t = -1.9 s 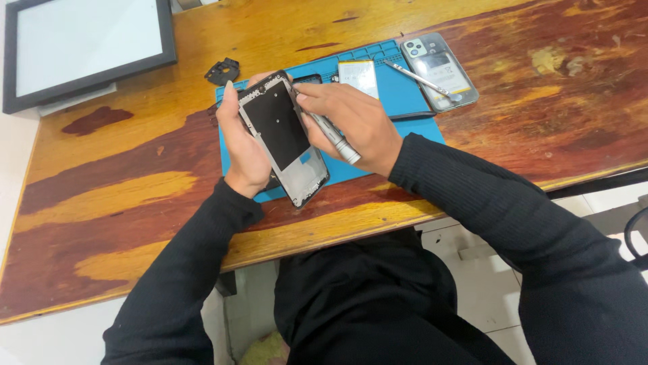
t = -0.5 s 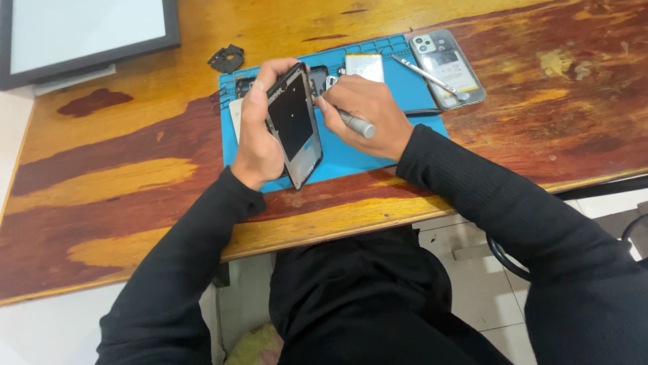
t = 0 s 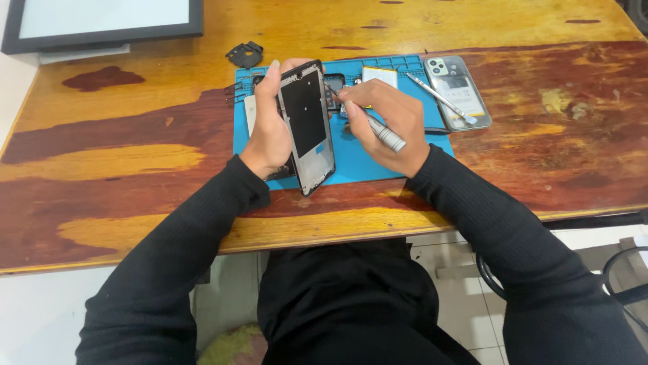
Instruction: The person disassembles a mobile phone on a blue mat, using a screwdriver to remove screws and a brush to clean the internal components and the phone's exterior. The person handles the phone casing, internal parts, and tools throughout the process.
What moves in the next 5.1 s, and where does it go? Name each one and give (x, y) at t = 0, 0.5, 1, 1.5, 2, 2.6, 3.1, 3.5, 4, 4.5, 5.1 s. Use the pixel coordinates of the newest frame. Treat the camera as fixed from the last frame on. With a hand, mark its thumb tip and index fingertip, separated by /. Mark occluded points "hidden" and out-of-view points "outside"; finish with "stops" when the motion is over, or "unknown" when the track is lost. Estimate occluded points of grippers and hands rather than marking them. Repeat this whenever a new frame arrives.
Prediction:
silver and black phone midframe: (307, 127) (306, 127) (305, 125) (305, 125) (304, 121) (303, 121) (298, 120) (294, 119) stops
silver precision screwdriver: (375, 126) (369, 127) (367, 138) (366, 147) (365, 157) (367, 163) (363, 168) (362, 168) (364, 166) (366, 165) (370, 155)
left hand: (272, 67)/(316, 74) (273, 66)/(316, 74) (276, 69)/(315, 72) (277, 71)/(315, 72) (271, 66)/(313, 70) (270, 65)/(312, 70) (262, 60)/(306, 66) (252, 57)/(299, 71) (249, 57)/(301, 77) (247, 58)/(295, 84) (248, 60)/(298, 83)
right hand: (350, 105)/(347, 100) (346, 106)/(343, 101) (342, 117)/(344, 114) (341, 128)/(343, 125) (342, 142)/(346, 136) (344, 151)/(346, 147) (342, 156)/(344, 152) (341, 158)/(345, 155) (340, 158)/(348, 158) (341, 158)/(353, 160) (344, 155)/(354, 162)

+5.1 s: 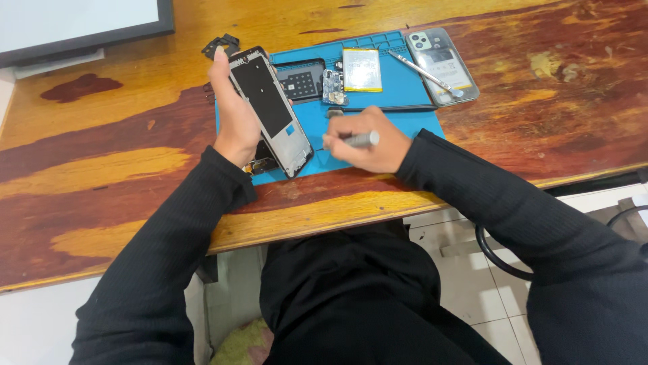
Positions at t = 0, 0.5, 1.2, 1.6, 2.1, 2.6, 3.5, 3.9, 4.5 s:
silver and black phone midframe: (270, 112) (270, 112) (270, 114) (270, 115) (271, 118) (270, 118) (275, 132) (260, 117) (257, 116)
silver precision screwdriver: (354, 140) (357, 135) (355, 136) (350, 136) (341, 147) (329, 129) (300, 117) (307, 142) (308, 162)
left hand: (216, 52)/(273, 72) (216, 55)/(273, 58) (216, 58)/(273, 58) (219, 63)/(280, 61) (221, 74)/(282, 70) (214, 67)/(281, 58) (219, 60)/(289, 63) (206, 57)/(272, 62) (204, 59)/(269, 58)
right hand: (327, 142)/(339, 149) (330, 138)/(335, 150) (325, 141)/(334, 153) (322, 144)/(329, 155) (310, 162)/(313, 169) (305, 138)/(290, 125) (277, 116)/(258, 91) (285, 147)/(263, 135) (291, 173)/(274, 167)

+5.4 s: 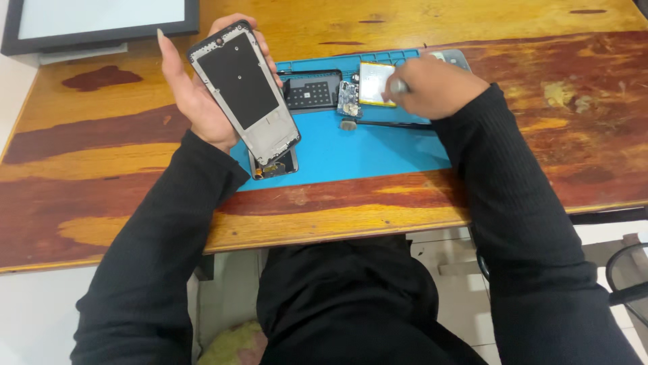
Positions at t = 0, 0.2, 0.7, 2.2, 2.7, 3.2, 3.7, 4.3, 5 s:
silver and black phone midframe: (244, 93) (239, 90) (221, 84) (269, 130) (254, 122) (242, 100) (244, 106) (264, 107) (265, 108)
silver precision screwdriver: (397, 87) (395, 101) (373, 116) (367, 122) (355, 124) (333, 146) (335, 158) (388, 115) (401, 127)
black cleaning brush: (389, 125) (381, 120) (338, 124) (350, 123) (334, 128) (305, 151) (296, 180) (336, 126) (344, 149)
phone screen with orange flex cable: (272, 162) (272, 162) (272, 162) (272, 163) (260, 161) (253, 146) (250, 142) (246, 148) (185, 117)
black plastic phone housing: (307, 90) (307, 90) (307, 90) (307, 90) (307, 90) (295, 87) (295, 86) (294, 85) (292, 78)
left hand: (154, 40)/(246, 36) (156, 42)/(242, 34) (166, 15)/(229, 13) (284, 176)/(267, 117) (277, 163)/(247, 108) (273, 126)/(228, 85) (270, 137)/(227, 88) (290, 140)/(253, 85) (287, 146)/(262, 86)
right hand: (388, 89)/(382, 93) (397, 127)/(400, 108) (364, 134)/(348, 116) (355, 133)/(335, 122) (348, 154)/(336, 154) (333, 151)/(305, 147) (329, 170)/(304, 167) (388, 123)/(356, 108) (386, 143)/(375, 141)

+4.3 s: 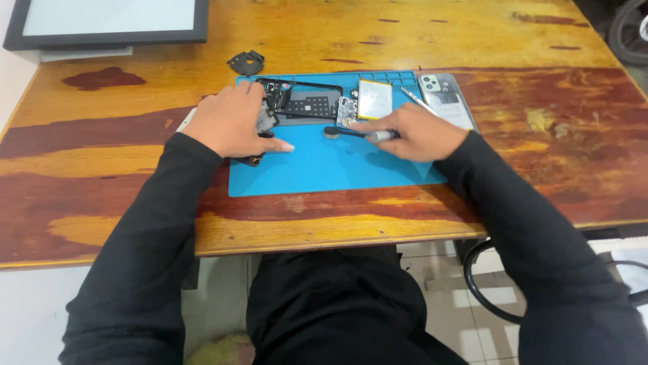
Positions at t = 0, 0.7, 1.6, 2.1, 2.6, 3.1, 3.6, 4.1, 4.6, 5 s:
silver precision screwdriver: (381, 136) (392, 147) (371, 165) (339, 169) (353, 179) (397, 165) (399, 170) (397, 164) (392, 146) (377, 146)
black cleaning brush: (355, 133) (355, 154) (335, 171) (305, 168) (316, 182) (363, 157) (361, 171) (364, 156) (364, 139) (352, 140)
phone screen with orange flex cable: (246, 155) (188, 120) stops
left hand: (286, 152)/(254, 97) (283, 157)/(263, 99) (284, 157)/(264, 95) (285, 156)/(263, 99) (287, 156)/(264, 97) (287, 156)/(269, 97) stops
right hand: (381, 142)/(351, 127) (378, 161)/(367, 159) (359, 178)/(335, 169) (335, 177)/(304, 167) (345, 189)/(317, 179) (393, 169)/(360, 155) (379, 182)/(359, 171) (393, 172)/(365, 156) (384, 153)/(366, 141) (368, 154)/(361, 151)

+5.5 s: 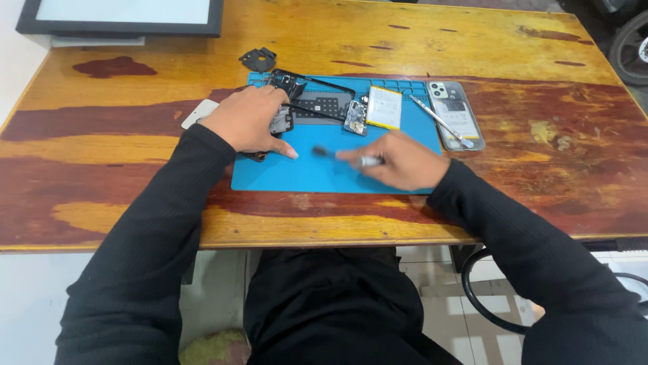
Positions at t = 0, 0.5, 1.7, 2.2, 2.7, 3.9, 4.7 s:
silver and black phone midframe: (281, 120) (279, 118) (278, 117) (279, 107) (265, 101) (222, 45) (221, 62)
silver precision screwdriver: (370, 161) (370, 177) (371, 189) (397, 127) (387, 137) hidden (352, 161)
black cleaning brush: (340, 155) (337, 179) (345, 195) (366, 136) (371, 136) (367, 144) (367, 144)
phone screen with orange flex cable: (200, 114) (200, 114) (200, 114) (200, 114) (200, 114) (243, 133) (234, 144)
left hand: (292, 160)/(281, 103) (292, 150)/(283, 98) (290, 152)/(281, 101) (301, 136)/(285, 91) (220, 20)/(286, 43) (124, 15)/outside (117, 1)/outside
right hand: (355, 168)/(336, 159) (359, 186)/(355, 187) (349, 198)/(322, 193) (366, 140)/(362, 142) (365, 145)/(364, 134) (273, 163)/(288, 127) (240, 159)/(237, 118)

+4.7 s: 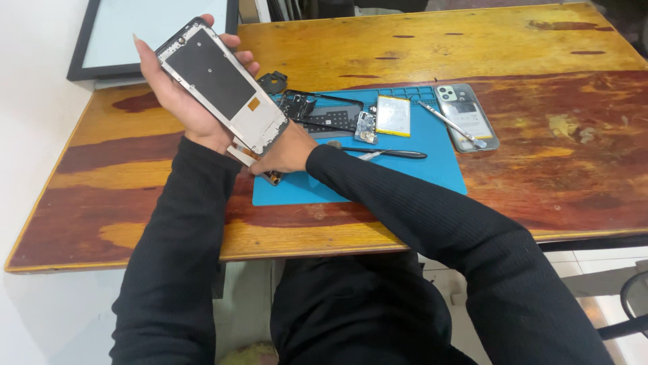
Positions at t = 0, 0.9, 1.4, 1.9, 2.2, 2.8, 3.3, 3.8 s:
silver and black phone midframe: (222, 85) (261, 106) (275, 99) (273, 97) (291, 102) (295, 119) (295, 119) (307, 104)
phone screen with orange flex cable: (246, 158) (333, 76) (315, 69) (313, 88) (316, 86) (305, 106) (305, 104) (314, 98)
left hand: (129, 45)/(208, 21) (197, 63)/(257, 44) (205, 72)/(254, 43) (212, 87)/(245, 46) (246, 102)/(264, 51) (274, 121)/(281, 61) (271, 115)/(278, 62) (278, 102)/(277, 61)
right hand: (251, 171)/(247, 133) (353, 79)/(332, 84) (334, 111)/(332, 67) (332, 124)/(328, 82) (328, 126)/(327, 85) (310, 140)/(312, 94) (304, 148)/(309, 87) (327, 132)/(306, 89)

